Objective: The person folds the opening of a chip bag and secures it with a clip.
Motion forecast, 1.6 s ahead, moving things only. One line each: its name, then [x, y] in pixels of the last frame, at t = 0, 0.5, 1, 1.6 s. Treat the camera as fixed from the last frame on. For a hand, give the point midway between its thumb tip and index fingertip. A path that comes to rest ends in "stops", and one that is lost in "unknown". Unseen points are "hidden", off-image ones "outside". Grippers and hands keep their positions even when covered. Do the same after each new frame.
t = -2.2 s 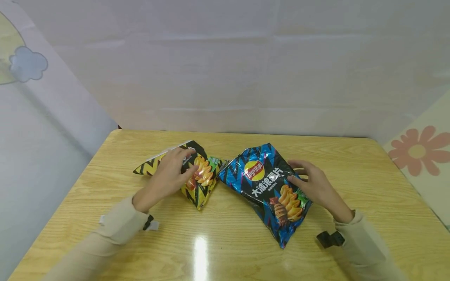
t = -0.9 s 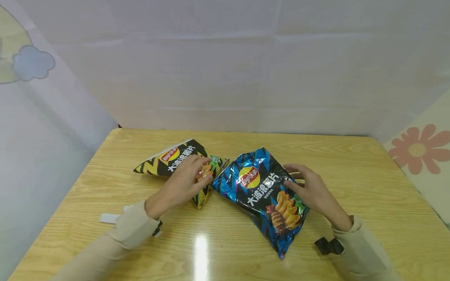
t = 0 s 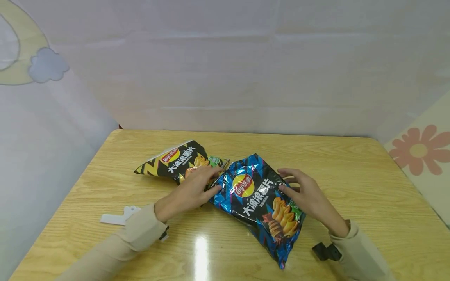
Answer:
blue Lay's chip bag: [261, 205] [260, 205] [255, 208] [250, 211]
left hand: [228, 179] [227, 177] [223, 174] [220, 170]
right hand: [285, 179] [284, 178] [281, 184] [279, 188]

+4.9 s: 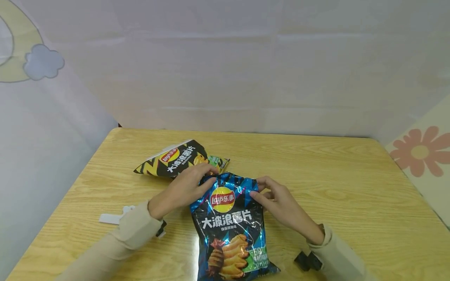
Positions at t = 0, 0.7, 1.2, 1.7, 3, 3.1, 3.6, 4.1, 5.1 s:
blue Lay's chip bag: [229, 227] [228, 231] [229, 233] [230, 234] stops
left hand: [222, 177] [226, 181] [226, 183] [223, 189] [224, 188] [224, 188] [224, 188] [224, 191] [211, 190]
right hand: [257, 188] [253, 194] [255, 195] [257, 198] [252, 200] [251, 200] [245, 198] [237, 198] [237, 201]

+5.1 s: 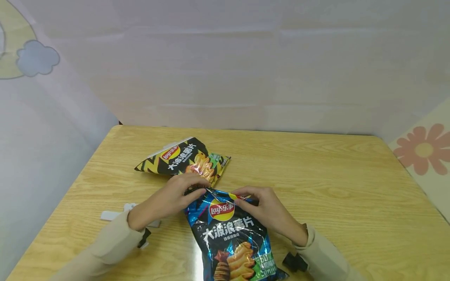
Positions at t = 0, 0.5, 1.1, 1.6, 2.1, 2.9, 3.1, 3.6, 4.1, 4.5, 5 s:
white sealing clip: [130, 216] [130, 216] [130, 216] [130, 216] [130, 216] [130, 216] [131, 215] [140, 214] [142, 212] [145, 212] [146, 208]
left hand: [212, 189] [201, 189] [188, 192] [174, 195] [164, 204] [149, 211] [148, 211] [153, 211] [154, 206] stops

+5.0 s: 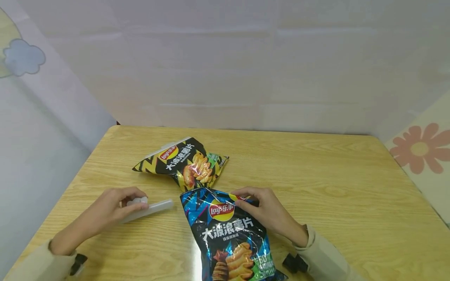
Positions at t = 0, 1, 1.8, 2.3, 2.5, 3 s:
white sealing clip: [144, 208] [164, 198] [182, 189] [187, 189] [187, 189] [191, 189]
left hand: [151, 205] [170, 196] [187, 188] [193, 190] [195, 189] [202, 188]

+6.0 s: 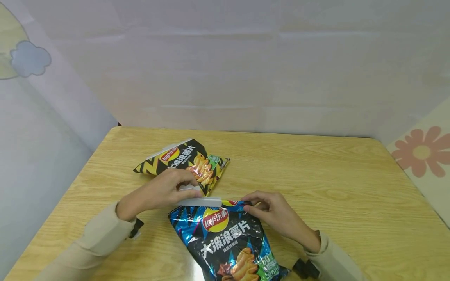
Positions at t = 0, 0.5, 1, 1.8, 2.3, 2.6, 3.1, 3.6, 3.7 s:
blue Lay's chip bag: [226, 242] [225, 243] [224, 243] [222, 244] [223, 244] [222, 244] [221, 242] [220, 236] [220, 234]
white sealing clip: [191, 199] [195, 200] [206, 203] [213, 204] [214, 203] [213, 204] [211, 202] [212, 196] [212, 195]
left hand: [205, 196] [207, 198] [217, 200] [225, 200] [226, 201] [226, 202] [225, 198] [226, 191] [226, 189]

